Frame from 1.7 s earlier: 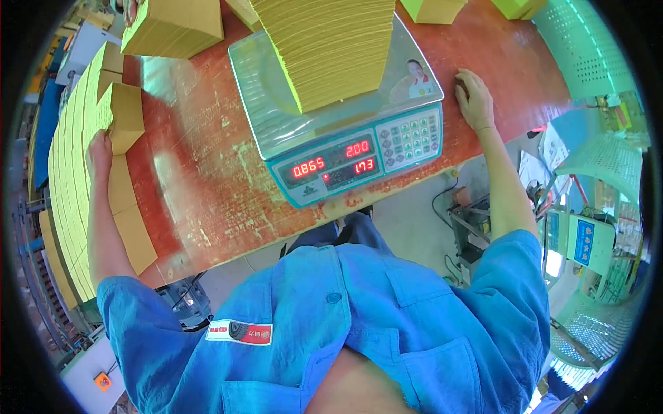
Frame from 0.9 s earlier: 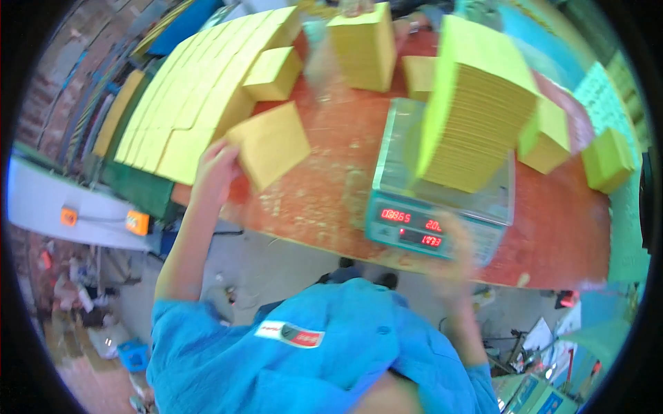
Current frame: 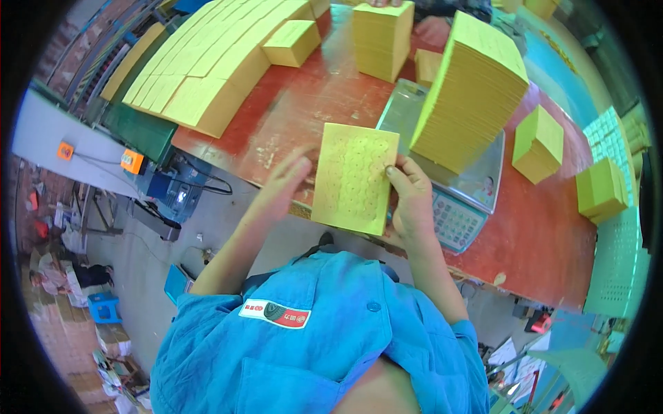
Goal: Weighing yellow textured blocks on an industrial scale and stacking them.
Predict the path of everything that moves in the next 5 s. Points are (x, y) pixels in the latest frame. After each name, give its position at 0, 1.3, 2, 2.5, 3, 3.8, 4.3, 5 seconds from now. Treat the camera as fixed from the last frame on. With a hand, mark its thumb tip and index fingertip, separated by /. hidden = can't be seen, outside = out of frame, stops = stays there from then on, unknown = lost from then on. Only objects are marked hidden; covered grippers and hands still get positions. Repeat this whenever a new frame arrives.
thin bundle of yellow paper: (354, 178) (365, 132) (491, 27) (490, 37) hidden hidden hidden hidden
left hand: (304, 158)/(315, 152) (319, 147)/(327, 143) (463, 6)/(456, 9) (467, 17)/(462, 20) (334, 84)/(333, 75) (273, 169)/(270, 154) (273, 158)/(274, 148) (481, 46)/(479, 41)
right hand: (390, 169)/(382, 156) (410, 163)/(411, 158) (523, 39)/(516, 40) (522, 48)/(515, 50) (550, 141)/(546, 133) (510, 229)/(511, 223) stops

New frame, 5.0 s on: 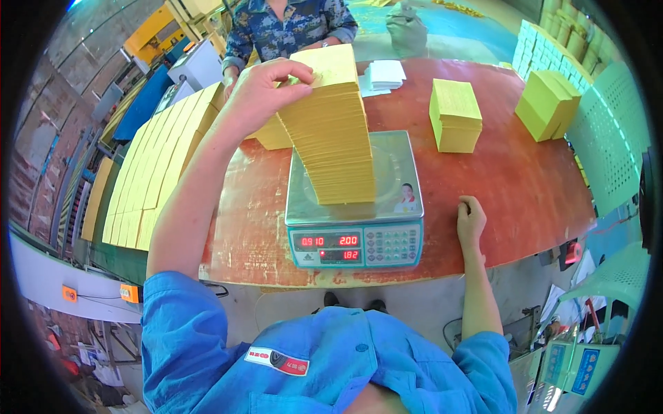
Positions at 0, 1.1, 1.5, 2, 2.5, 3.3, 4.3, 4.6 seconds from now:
tall stack of yellow paper: (329, 129) (329, 129) (329, 129) (329, 129) (329, 129) (329, 129) (341, 162) (395, 185)
few embossed yellow sheets: (321, 66) (260, 209) (226, 202) (234, 182) (260, 110) hidden hidden hidden
left hand: (308, 88)/(308, 82) (240, 269)/(212, 243) (208, 223)/(215, 217) (223, 192)/(228, 182) (229, 109)/(224, 105) (240, 72)/(256, 80) (324, 115)/(338, 137) (375, 145)/(389, 165)
right hand: (464, 205)/(463, 199) (274, 226)/(271, 208) (242, 207)/(243, 188) (252, 204)/(253, 195) (259, 257)/(261, 251) (395, 180)/(381, 175) (378, 225)/(357, 228) (447, 237)/(427, 228)

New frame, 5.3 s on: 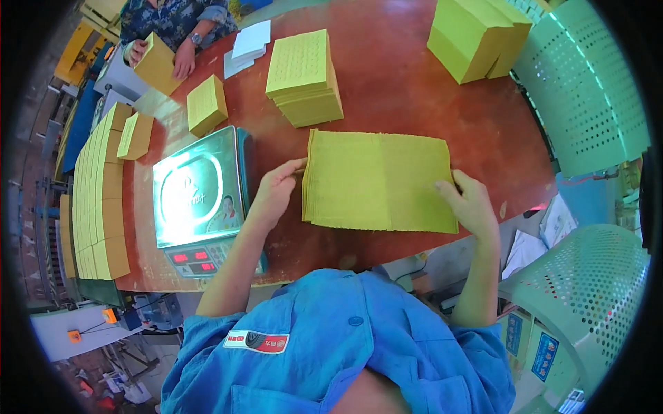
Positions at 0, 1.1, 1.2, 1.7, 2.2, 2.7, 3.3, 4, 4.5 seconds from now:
tall stack of yellow paper: (378, 181) (365, 157) (369, 155) (386, 130) (380, 47) (420, 38) stops
short stack of yellow paper: (135, 137) (135, 137) (135, 137) (135, 137) (135, 137) (135, 137) (135, 137) (147, 126) (154, 138)
left hand: (297, 180)/(311, 162) (298, 179)/(298, 157) (305, 176)/(305, 155) (338, 101)/(334, 49) (340, 27)/(347, 34) (411, 12)/(400, 18) (282, 119)/(307, 117) (143, 129)/(126, 122) (152, 143)/(141, 124)
right hand: (438, 185)/(447, 188) (417, 199)/(440, 156) (415, 195)/(436, 155) (444, 134)/(419, 122) (421, 62)/(406, 70) (454, 98)/(459, 88) (443, 129)/(450, 115) (364, 205)/(368, 188) (365, 207)/(368, 192)

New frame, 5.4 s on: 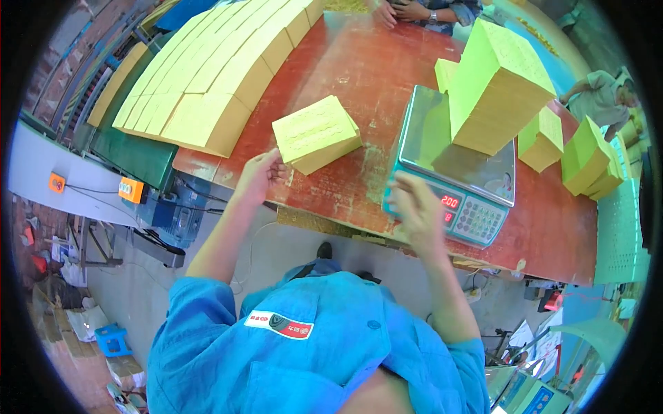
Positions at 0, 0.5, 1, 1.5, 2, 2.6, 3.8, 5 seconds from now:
medium stack of yellow paper: (540, 139) (540, 139) (540, 139) (540, 139) (540, 139) (544, 179) (550, 244) (588, 253)
left hand: (274, 148)/(279, 160) (297, 158)/(293, 169) (314, 151)/(310, 126) (329, 161)/(342, 128) (542, 101)/(525, 95) (538, 165)/(530, 167) (524, 229)/(524, 216) (580, 265)/(594, 245)
right hand: (403, 189)/(402, 175) (360, 134)/(362, 141) (360, 128)/(364, 132) (530, 199)/(529, 195) (557, 145)/(550, 139) (550, 180)/(544, 172) (559, 253)/(551, 255) (571, 255)/(563, 232)

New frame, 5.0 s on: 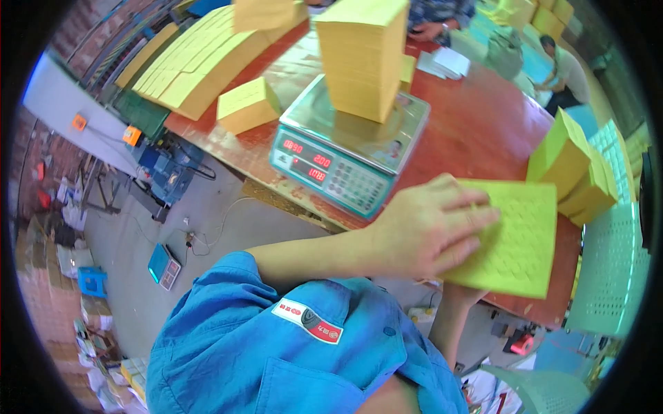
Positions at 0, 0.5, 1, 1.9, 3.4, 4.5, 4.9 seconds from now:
short stack of yellow paper: (249, 106) (249, 106) (249, 106) (249, 106) (249, 106) (258, 99) (250, 123)
medium stack of yellow paper: (499, 236) hidden hidden (398, 249) (385, 146) (377, 94) (385, 93)
left hand: (469, 242)/(494, 212) (182, 288)/(212, 326) (121, 224)/(131, 255) (212, 240)/(264, 244) (313, 103)/(345, 100) (262, 110)/(255, 78) (244, 148)/(245, 109)

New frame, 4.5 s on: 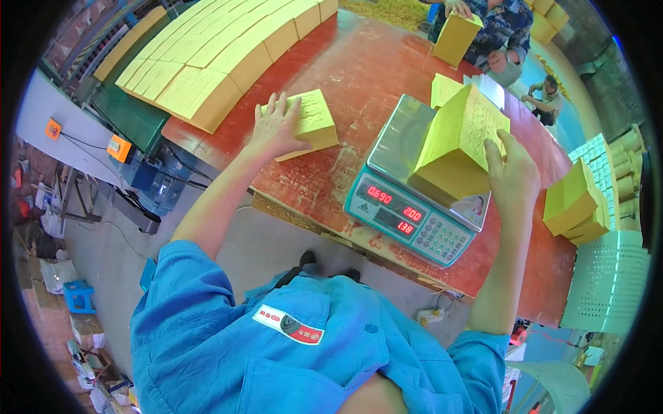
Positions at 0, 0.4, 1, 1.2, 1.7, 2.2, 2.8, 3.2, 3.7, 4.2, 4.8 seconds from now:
short stack of yellow paper: (306, 124) (294, 154) (277, 167) (266, 167) (282, 168) (286, 165) (291, 184) (295, 185) (280, 197) (351, 208) (505, 126)
left hand: (306, 136)/(298, 95) (285, 185)/(285, 135) (235, 179)/(231, 154) (235, 174)/(245, 169) (257, 182)/(273, 182) (261, 190)/(263, 194) (266, 173)/(270, 164) (242, 181)/(258, 183) (253, 197)/(245, 164) (311, 196)/(368, 112) (493, 60)/(472, 97)
right hand: (492, 142)/(502, 137) (312, 238)/(316, 226) (306, 171)/(318, 158) (281, 190)/(299, 171) (321, 168)/(329, 153) (330, 162)/(327, 151) (297, 240)/(304, 225) (304, 231)/(298, 219) (309, 231)/(321, 190) (362, 237)/(417, 149) (533, 101)/(513, 105)

